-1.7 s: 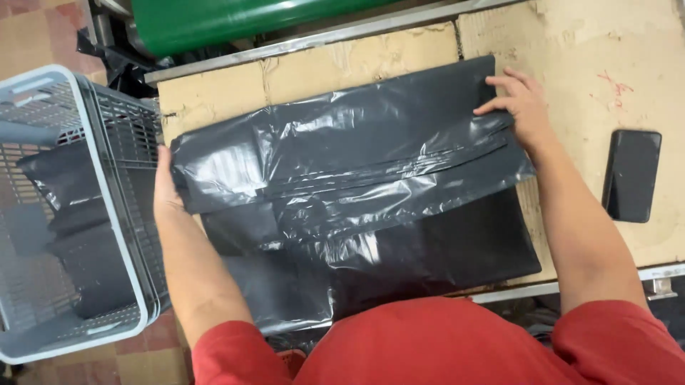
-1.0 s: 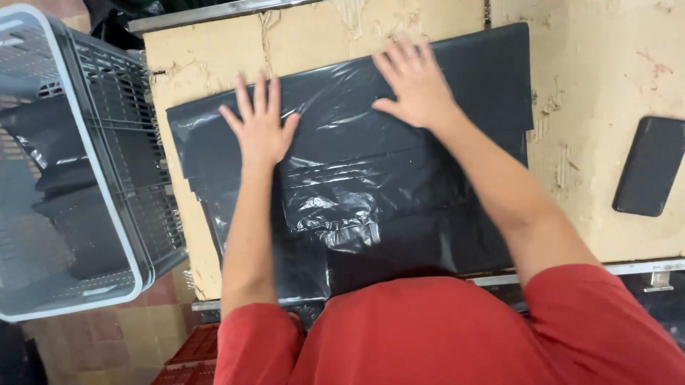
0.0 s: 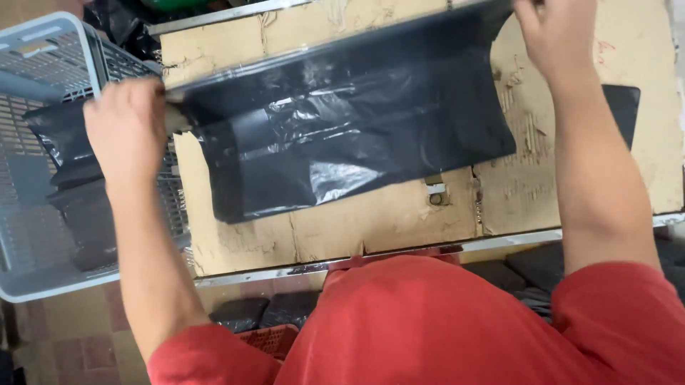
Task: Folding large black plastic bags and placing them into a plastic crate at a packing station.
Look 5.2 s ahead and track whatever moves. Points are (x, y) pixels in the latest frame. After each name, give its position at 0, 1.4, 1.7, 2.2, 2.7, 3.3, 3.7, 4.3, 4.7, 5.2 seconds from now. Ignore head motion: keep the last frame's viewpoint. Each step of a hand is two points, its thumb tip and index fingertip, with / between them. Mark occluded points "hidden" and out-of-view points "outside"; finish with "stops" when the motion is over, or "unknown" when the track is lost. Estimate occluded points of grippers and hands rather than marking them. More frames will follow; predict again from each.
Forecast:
black plastic bag stack: (348, 118) (353, 144) (358, 141) (356, 145) (384, 195) (428, 152) (429, 151) (429, 154) (430, 168) (302, 243)
left hand: (154, 100)/(156, 94) (271, 169)/(235, 152) (349, 142)/(331, 110) (277, 222)/(264, 197) (354, 232)/(353, 222) (348, 167)/(345, 171) (359, 166)/(351, 168) (409, 150)/(395, 128) (420, 121)/(412, 107) (286, 264)/(213, 267)
right hand: (525, 10)/(528, 12) (416, 141)/(441, 108) (356, 120)/(359, 90) (390, 152)/(398, 125) (345, 260)/(344, 249) (431, 226)/(429, 218) (455, 206)/(460, 203) (464, 149)/(482, 114) (475, 130)/(503, 79) (341, 211)/(334, 197)

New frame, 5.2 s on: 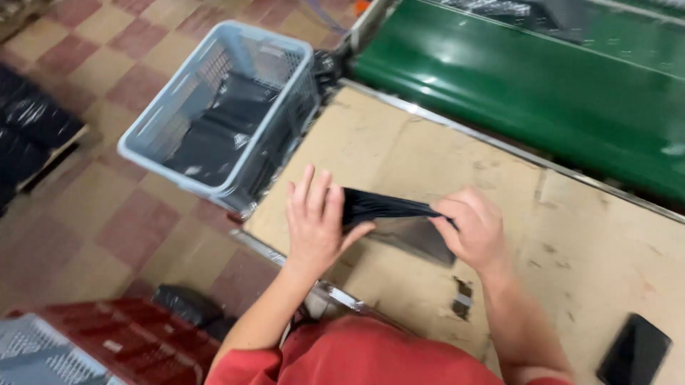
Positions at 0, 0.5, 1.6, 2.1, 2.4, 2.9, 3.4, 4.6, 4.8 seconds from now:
black plastic bag stack: (394, 217) (187, 65) (240, 89) (249, 98) (254, 102) (240, 101) stops
black plastic bag stack: hidden hidden hidden hidden hidden hidden hidden (472, 73) (464, 85)
left hand: (373, 224)/(341, 185) (129, 63)/(119, 52) (220, 89)/(229, 72) (230, 116)/(241, 90) (233, 118)/(240, 91) (254, 81)/(258, 56) (360, 222)/(365, 194) (420, 81)/(420, 100) (412, 99)/(408, 113)
right hand: (430, 218)/(432, 206) (254, 77)/(245, 53) (268, 91)/(268, 74) (265, 124)/(266, 94) (233, 87)/(238, 59) (370, 180)/(392, 168) (377, 223)/(391, 207) (455, 250)/(472, 238) (474, 246)/(483, 238)

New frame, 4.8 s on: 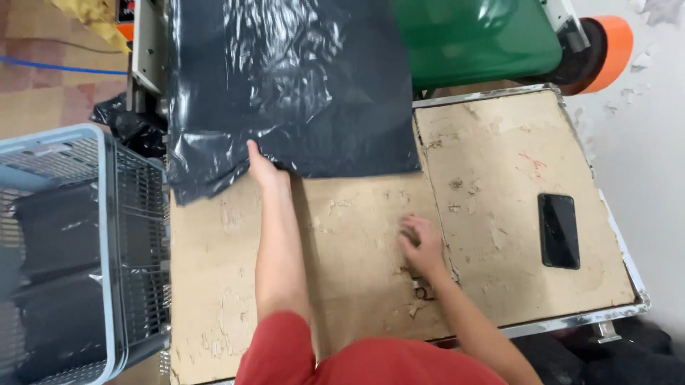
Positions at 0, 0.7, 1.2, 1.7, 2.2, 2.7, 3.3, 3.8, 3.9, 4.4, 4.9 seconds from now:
black plastic bag stack: (291, 86) (339, 262) (336, 228) (324, 166) (338, 227) (346, 250) (350, 259) (355, 252) (346, 251) (338, 244) (344, 215)
left hand: (249, 134)/(258, 144) outside (141, 196)/(120, 179) (221, 274)/(205, 279) (215, 346)/(205, 348) (228, 355)/(227, 364) (220, 363)/(220, 376) (214, 364)/(209, 366) (213, 363)/(206, 357) (328, 346)/(320, 316) (318, 232)/(301, 208)
right hand: (400, 233)/(403, 218) (479, 287)/(462, 266) (519, 185)/(506, 174) (452, 200)/(467, 195) (487, 262)/(496, 265) (492, 275)/(504, 284) (502, 285)/(514, 299) (492, 310)/(497, 312) (483, 309)/(489, 315) (390, 320)/(387, 296) (361, 217)/(369, 193)

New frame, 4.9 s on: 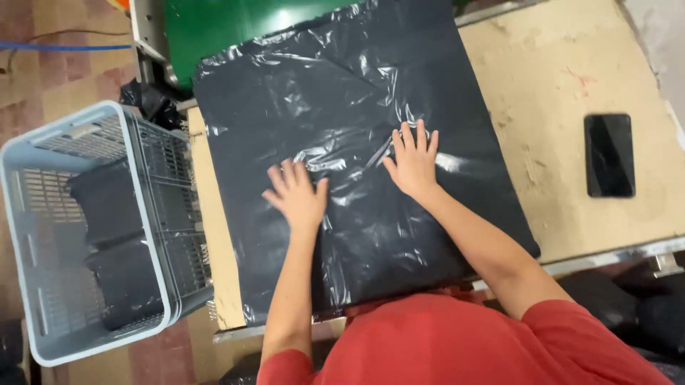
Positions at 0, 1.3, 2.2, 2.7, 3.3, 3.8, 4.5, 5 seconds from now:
black plastic bag stack: (359, 160) (356, 148) (364, 181) (362, 181) (370, 189) (354, 160) (365, 192) (364, 186)
left hand: (334, 180)/(314, 157) (334, 125)/(322, 100) (204, 187)/(196, 161) (305, 143)/(288, 119) (252, 149)/(244, 131) (185, 151)/(184, 147) (361, 225)/(350, 200) (336, 198)/(317, 173)
right hand: (378, 161)/(382, 133) (425, 12)/(442, 5) (497, 111)/(465, 107) (354, 124)/(353, 90) (428, 97)/(425, 75) unknown

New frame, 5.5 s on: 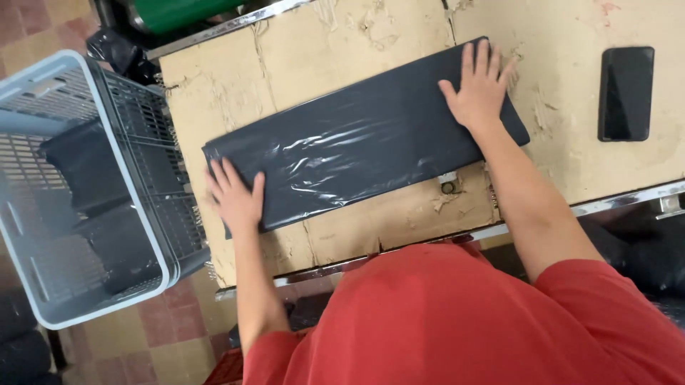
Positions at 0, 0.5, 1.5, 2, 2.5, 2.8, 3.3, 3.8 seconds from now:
black plastic bag stack: (364, 139) (374, 159) (430, 147) (438, 150) (442, 149) (448, 164) (296, 343) (12, 307)
left hand: (266, 175)/(231, 158) (310, 242)/(311, 240) (355, 181)/(354, 182) (425, 198)/(412, 169) (409, 111)/(393, 98) (404, 199)/(388, 186) (304, 335)/(239, 339) outside
right hand: (436, 83)/(463, 46) (340, 233)/(326, 208) (464, 206)/(474, 206) (429, 235)/(432, 188) (477, 161)/(512, 121) (464, 133)/(475, 100) (302, 361)/(272, 342) (88, 227)/(69, 217)

